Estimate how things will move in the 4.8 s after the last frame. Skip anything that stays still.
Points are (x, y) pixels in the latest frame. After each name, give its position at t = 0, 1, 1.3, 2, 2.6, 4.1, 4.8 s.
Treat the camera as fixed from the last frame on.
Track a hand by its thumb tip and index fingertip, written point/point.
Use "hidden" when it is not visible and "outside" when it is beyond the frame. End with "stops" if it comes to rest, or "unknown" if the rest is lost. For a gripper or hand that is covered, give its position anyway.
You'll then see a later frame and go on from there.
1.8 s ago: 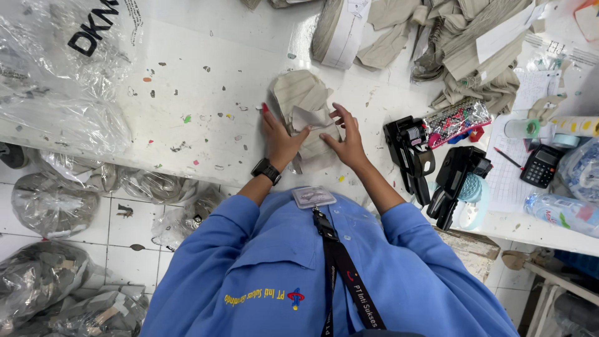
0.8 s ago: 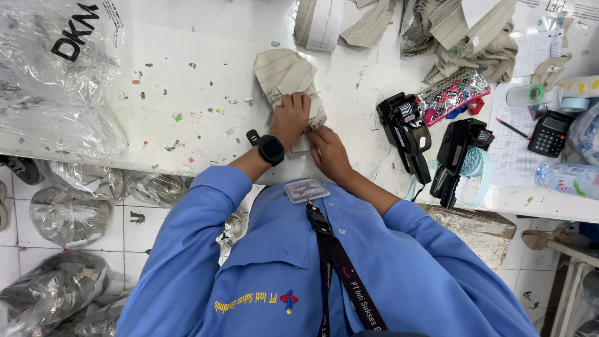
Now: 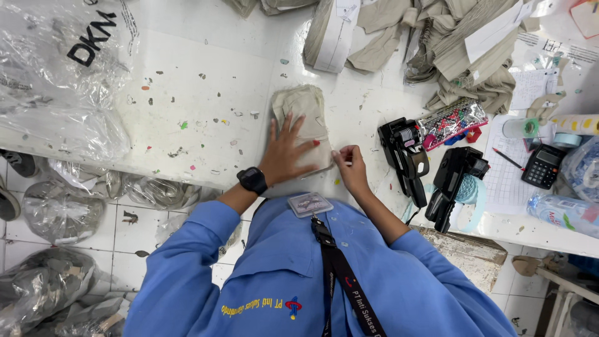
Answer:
bundle of beige fabric pieces: (301, 124) (302, 125) (337, 111) (418, 146) (377, 151) (334, 135) (320, 153)
left hand: (318, 167)/(315, 141) (319, 127)/(278, 100) (350, 164)/(315, 96) (358, 191)/(335, 186) (369, 172)/(351, 107) (318, 173)/(302, 125) (325, 149)/(322, 126)
right hand: (336, 156)/(342, 157) (307, 117)/(327, 120) (350, 138)/(347, 117) (365, 121)/(345, 108) (392, 119)/(349, 105) (345, 123)/(363, 113) (310, 196)/(311, 200)

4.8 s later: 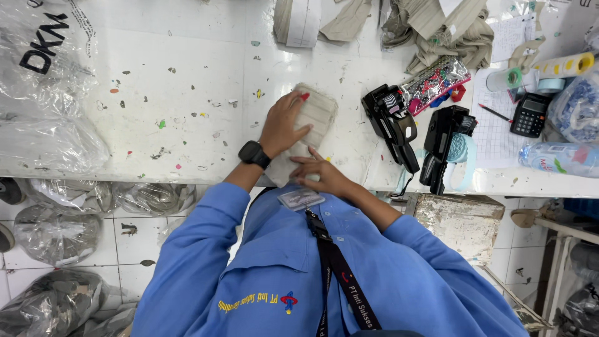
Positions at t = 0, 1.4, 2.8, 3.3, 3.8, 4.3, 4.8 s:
light blue label roll: (459, 148) (469, 157) (471, 153) (472, 149) (474, 152) (477, 152) (480, 152)
left hand: (311, 131)/(305, 107) (309, 176)/(326, 153) (310, 176)/(323, 155) (308, 176)/(322, 154) (373, 163)/(377, 149) (476, 162)/(485, 146) (473, 157)/(479, 141)
right hand: (302, 180)/(304, 184) (446, 173)/(475, 176) (460, 156)/(480, 163) (464, 154)/(503, 145) (465, 158)/(496, 145) (471, 165)/(493, 154) (486, 160)/(488, 155)

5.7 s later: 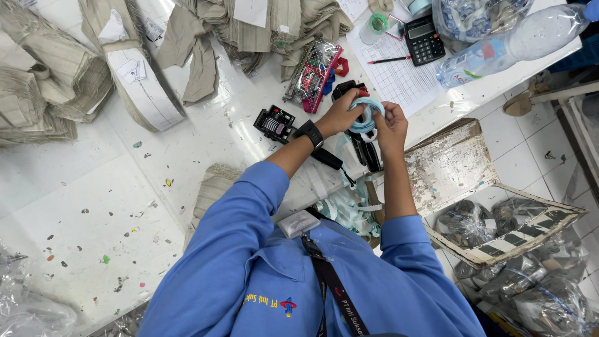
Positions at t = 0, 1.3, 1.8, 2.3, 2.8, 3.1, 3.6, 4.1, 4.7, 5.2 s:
left hand: (364, 108)/(369, 98) (373, 112)/(363, 95) (375, 110)/(368, 99) (370, 103)/(365, 96) (379, 125)/(383, 94) (383, 115)/(385, 102) (367, 112)/(371, 95) (364, 120)/(368, 100) (359, 130)/(381, 103) (354, 120)/(380, 108)
right hand: (374, 115)/(378, 108) (372, 120)/(376, 111) (375, 126)/(385, 108) (381, 127)/(389, 110) (377, 133)/(394, 111) (382, 131)/(396, 112) (378, 132)/(390, 114) (380, 129)/(391, 113) (379, 132)/(395, 116) (367, 130)/(380, 116)

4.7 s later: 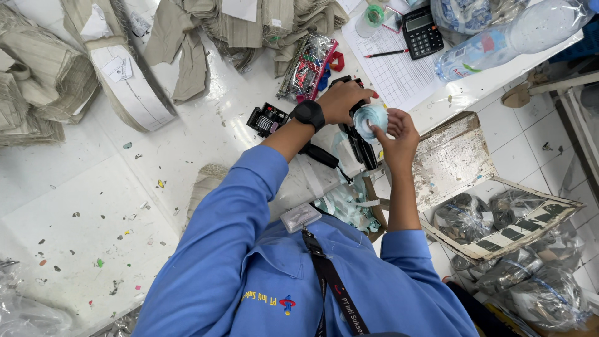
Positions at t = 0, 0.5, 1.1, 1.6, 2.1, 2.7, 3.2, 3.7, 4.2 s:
black label gun: (355, 125) (355, 124) (352, 123) (352, 123) (348, 118) (343, 115) (367, 265) (266, 312) (304, 297)
light blue label roll: (371, 121) (366, 119) (361, 115) (359, 114) (356, 113) (355, 117) (403, 215) (238, 249) (301, 227)
left hand: (354, 130)/(376, 102) (349, 119)/(375, 106) (352, 112)/(372, 99) (348, 118)/(367, 96) (283, 173)/(283, 149) (232, 225)/(227, 197) (319, 307)/(287, 249) (257, 325)/(250, 285) (286, 310)/(302, 269)
right hand: (374, 132)/(390, 116) (362, 130)/(375, 115) (349, 128)/(368, 107) (361, 128)/(371, 117) (353, 122)/(368, 112) (344, 137)/(372, 115) (391, 257)/(393, 184) outside/(296, 305) (343, 327)/(348, 287)

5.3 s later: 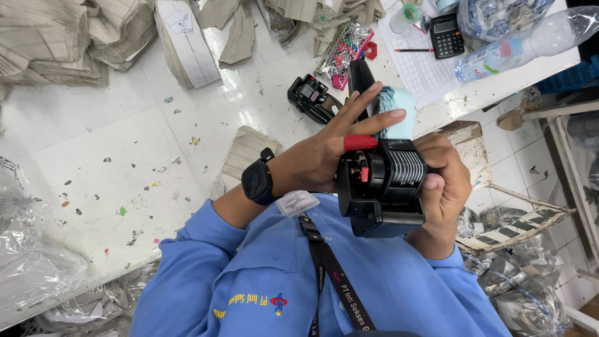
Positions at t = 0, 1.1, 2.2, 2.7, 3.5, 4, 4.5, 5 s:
bundle of beige fabric pieces: (245, 161) (245, 161) (250, 177) (247, 180) (240, 168) (244, 173) stops
black label gun: (384, 181) (401, 150) (300, 160) (293, 158) (310, 154) (303, 155) (299, 158) (297, 155)
light blue label roll: (396, 112) hidden (327, 173) (320, 172) (338, 170) (329, 170) stops
left hand: (373, 184)/(390, 153) (336, 230)/(356, 123) (252, 160)/(249, 157) (256, 163)/(251, 159) (255, 172)/(253, 168) (253, 165)/(252, 158) (249, 162)/(246, 160) (254, 166)/(250, 165)
right hand: (435, 181)/(416, 175) (438, 122)/(420, 103) (325, 189)/(326, 177) (322, 188)/(326, 180) (329, 188)/(334, 183) (330, 188)/(336, 182) (321, 190)/(325, 178) (326, 191)/(330, 184)

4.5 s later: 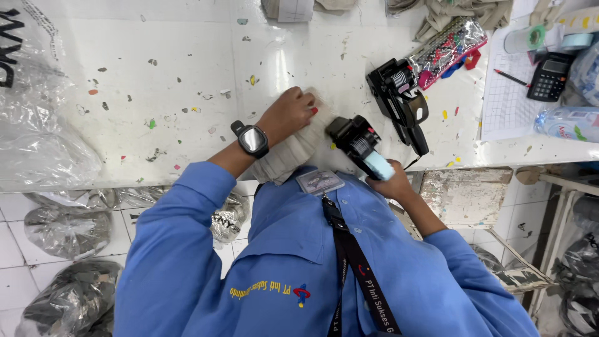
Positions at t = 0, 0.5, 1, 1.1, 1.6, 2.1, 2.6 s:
black label gun: (356, 140) (352, 136) (365, 140) (352, 138) (360, 133) (370, 146) (362, 141)
light blue label roll: (378, 166) (376, 165) (390, 171) (376, 166) (385, 166) (395, 178) (386, 171)
left hand: (312, 129)/(309, 124) (316, 135)/(311, 131) (311, 146)/(316, 136) (312, 128)/(313, 124) (314, 136)/(318, 126) (311, 150)/(314, 137) (310, 127)/(308, 123)

